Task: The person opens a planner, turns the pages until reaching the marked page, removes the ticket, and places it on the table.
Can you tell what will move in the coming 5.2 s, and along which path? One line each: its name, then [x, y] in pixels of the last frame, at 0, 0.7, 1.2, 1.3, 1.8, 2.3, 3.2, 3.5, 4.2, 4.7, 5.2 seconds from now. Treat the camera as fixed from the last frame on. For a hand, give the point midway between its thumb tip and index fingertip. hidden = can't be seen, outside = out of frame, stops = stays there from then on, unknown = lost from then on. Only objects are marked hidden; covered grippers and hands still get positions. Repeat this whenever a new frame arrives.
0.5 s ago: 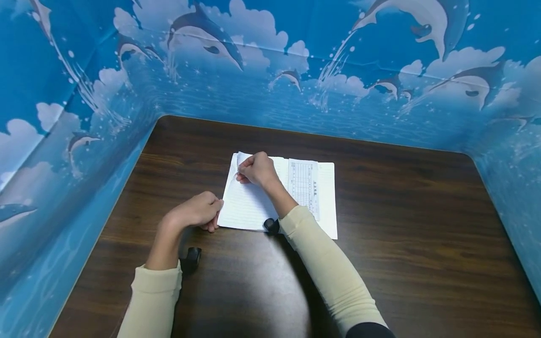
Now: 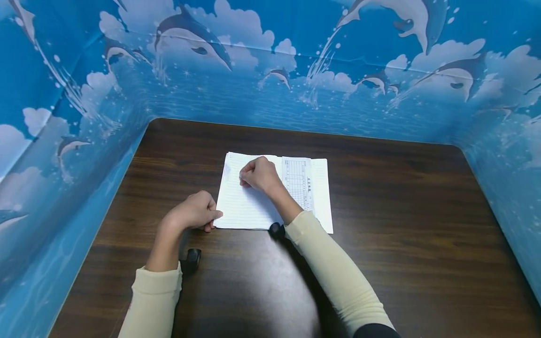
printed paper ticket: [298, 183] [298, 183] [298, 183] [298, 183] [298, 183] [300, 188] [295, 181] [303, 179] [340, 179] [356, 190] [353, 189]
right hand: [235, 176] [260, 171] [297, 165] [302, 166] [301, 172] [299, 173] [302, 163] [311, 161] [346, 162] [361, 172] [354, 183]

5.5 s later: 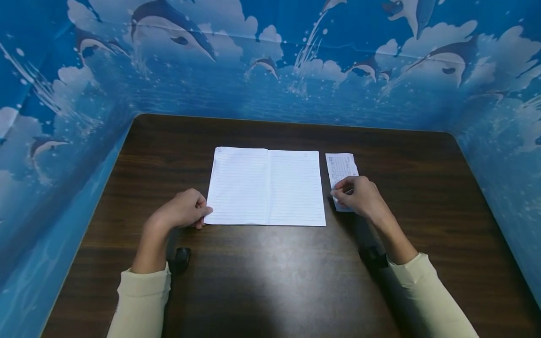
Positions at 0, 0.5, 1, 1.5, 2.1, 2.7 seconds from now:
lined paper planner: [266, 187] [266, 187] [266, 187] [266, 185] [267, 184] [284, 183]
left hand: [202, 218] [202, 217] [202, 217] [202, 214] [221, 202] [276, 203]
right hand: [330, 193] [314, 200] [314, 200] [314, 200] [306, 201] [305, 201]

